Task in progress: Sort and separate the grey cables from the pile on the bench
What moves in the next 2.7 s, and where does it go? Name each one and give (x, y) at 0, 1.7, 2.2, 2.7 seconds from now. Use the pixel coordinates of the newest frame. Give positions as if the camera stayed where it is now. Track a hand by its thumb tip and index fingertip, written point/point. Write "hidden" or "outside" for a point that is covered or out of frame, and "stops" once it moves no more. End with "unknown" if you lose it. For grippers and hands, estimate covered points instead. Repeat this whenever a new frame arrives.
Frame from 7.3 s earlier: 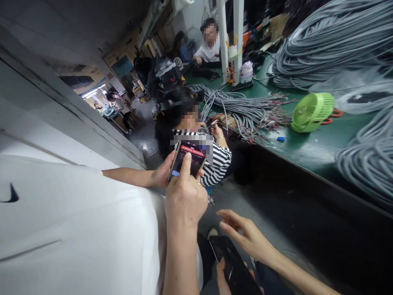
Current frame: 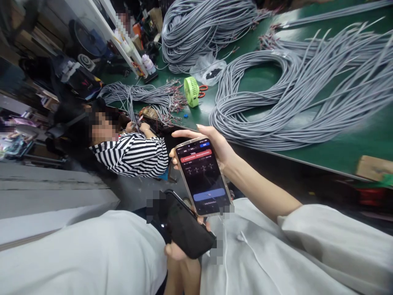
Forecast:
left hand: (163, 247)/(187, 212) (162, 247)/(178, 212) unknown
right hand: (190, 124)/(173, 136) (185, 130)/(170, 139) (183, 129)/(169, 140) (181, 132)/(168, 140)

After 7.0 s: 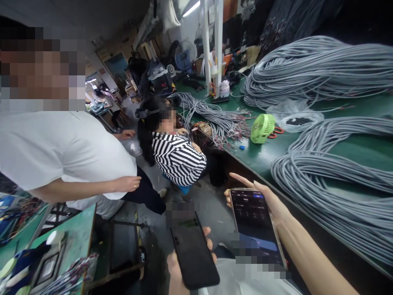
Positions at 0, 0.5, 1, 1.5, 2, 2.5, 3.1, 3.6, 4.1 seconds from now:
black smartphone: (193, 249) (192, 246) (215, 229) (255, 233) (330, 251) outside outside hidden hidden
smartphone in gold-edged case: (257, 228) (258, 226) (277, 222) (360, 255) outside outside outside outside (382, 184)
left hand: (173, 255)/(203, 230) (171, 251)/(196, 229) (193, 215)/(220, 214) (245, 218)/(254, 217) (314, 225)/(310, 225) (385, 211)/(379, 195) (389, 230)/(356, 204) unknown
right hand: (245, 180)/(227, 173) (251, 177)/(232, 172) (286, 175)/(261, 170) outside/(356, 193) outside outside outside outside (382, 132)/(359, 138)

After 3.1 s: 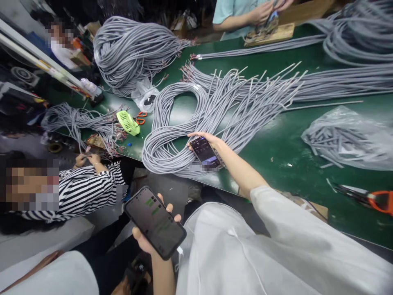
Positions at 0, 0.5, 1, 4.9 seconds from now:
smartphone in gold-edged case: (206, 153) (197, 150) (172, 158) (7, 153)
right hand: (193, 135)/(188, 135) (180, 127)/(175, 133) (143, 134)/(136, 144) outside

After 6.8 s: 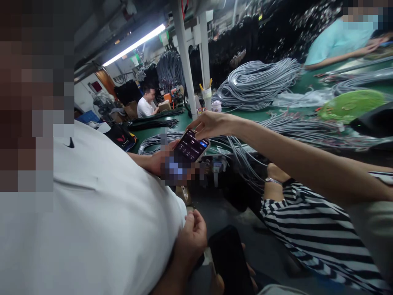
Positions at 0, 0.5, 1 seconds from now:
left hand: (187, 216)/(193, 209) (189, 214)/(193, 209) (192, 208)/(195, 202)

